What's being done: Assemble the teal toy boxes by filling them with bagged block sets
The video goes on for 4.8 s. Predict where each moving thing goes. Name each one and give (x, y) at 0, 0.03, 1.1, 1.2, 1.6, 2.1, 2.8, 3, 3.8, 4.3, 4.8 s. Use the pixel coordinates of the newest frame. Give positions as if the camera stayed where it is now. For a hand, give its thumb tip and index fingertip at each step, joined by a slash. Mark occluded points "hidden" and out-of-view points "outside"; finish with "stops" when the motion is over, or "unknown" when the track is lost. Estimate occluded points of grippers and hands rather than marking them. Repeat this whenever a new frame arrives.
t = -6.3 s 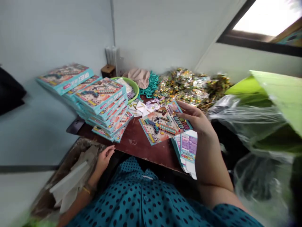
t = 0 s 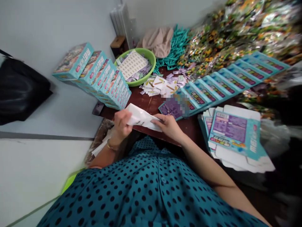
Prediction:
nearly empty white sticker sheet: (143, 118) (145, 120) (162, 126) (162, 126) (164, 127) (167, 127) (163, 129) (162, 130) (170, 130) (171, 131) (167, 131)
left hand: (134, 122)/(133, 117) (134, 121)/(133, 116) (158, 114)/(153, 120) (160, 115)/(153, 121) (161, 115)/(158, 119) (162, 114)/(159, 119) (158, 114)/(155, 119) (158, 113)/(153, 119) (165, 112)/(158, 117) (168, 112)/(160, 117) (168, 115)/(157, 118)
right hand: (150, 119)/(147, 120) (151, 121)/(148, 121) (173, 122)/(170, 127) (173, 123)/(170, 125) (173, 121)/(172, 121) (176, 121)/(174, 122) (169, 122)/(167, 121) (168, 130)/(166, 130) (189, 95)/(202, 82) (202, 87)/(206, 85) (197, 92)/(195, 94)

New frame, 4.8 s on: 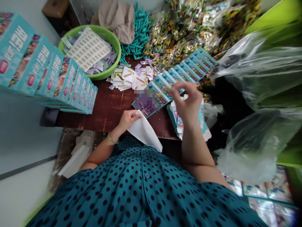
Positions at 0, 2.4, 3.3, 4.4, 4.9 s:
full sticker sheet: (88, 49) hidden (144, 128) (145, 129) (149, 134)
right hand: (168, 90)/(167, 92) (152, 132)/(148, 131) (162, 124)/(161, 118) (161, 128)/(161, 129) (163, 130)/(164, 129)

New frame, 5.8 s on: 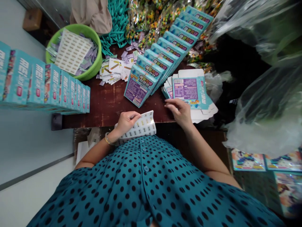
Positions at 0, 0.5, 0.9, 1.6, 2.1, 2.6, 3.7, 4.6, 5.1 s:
full sticker sheet: (139, 127) (140, 126) (139, 128) (133, 126) (128, 122) (130, 118) (141, 120) (137, 118) (141, 119)
left hand: (141, 115)/(142, 118) (143, 115)/(143, 118) (143, 114)/(140, 118) (136, 108)/(134, 113) (129, 105)/(128, 110) (130, 102)/(131, 107) (138, 108)/(140, 107) (141, 106)/(143, 103) (141, 104)/(142, 108)
right hand: (164, 104)/(162, 105) (153, 111)/(153, 115) (152, 117)/(151, 117) (161, 71)/(167, 50) (167, 46)/(173, 23) (169, 40)/(172, 35) (151, 103)/(151, 106) (147, 102)/(145, 86) (148, 103)/(146, 92)

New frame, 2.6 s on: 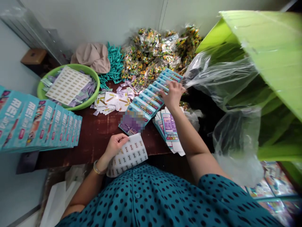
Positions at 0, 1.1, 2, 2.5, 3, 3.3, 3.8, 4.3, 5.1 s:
full sticker sheet: (128, 155) (140, 158) (136, 157) (140, 157) (138, 155) (133, 155) (128, 150) (132, 147) (141, 152)
left hand: (129, 137)/(128, 142) (137, 145)/(138, 143) (140, 143)/(142, 139) (140, 141)/(140, 143) (135, 137)/(134, 139) (128, 138)/(129, 140) (123, 135)/(124, 137) (129, 136)/(131, 138) (137, 142)/(138, 140)
right hand: (160, 90)/(162, 87) (149, 141)/(149, 143) (145, 140)/(143, 125) (146, 140)/(144, 129) (157, 124)/(156, 120) (166, 84)/(171, 72) (173, 76)/(173, 77) (151, 111)/(149, 101) (148, 142)/(147, 143)

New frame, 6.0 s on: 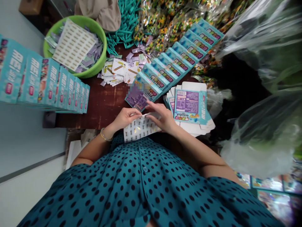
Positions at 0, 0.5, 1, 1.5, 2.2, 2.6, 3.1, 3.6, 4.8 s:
full sticker sheet: (141, 128) (142, 129) (142, 127) (134, 123) (137, 123) (141, 127) (145, 129) (140, 127) (140, 127)
left hand: (141, 116)/(141, 117) (143, 114)/(141, 117) (135, 111)/(132, 115) (124, 107)/(122, 112) (130, 108)/(128, 112) (133, 112)/(130, 116) (138, 114)/(137, 115) (139, 114)/(139, 115) (138, 113)/(140, 114)
right hand: (149, 119)/(145, 108) (149, 113)/(149, 100) (188, 66)/(195, 48) (209, 30)/(224, 11) (219, 25)/(214, 20) (207, 31)/(206, 39) (146, 113)/(144, 112) (149, 122)/(144, 121) (143, 114)/(143, 101)

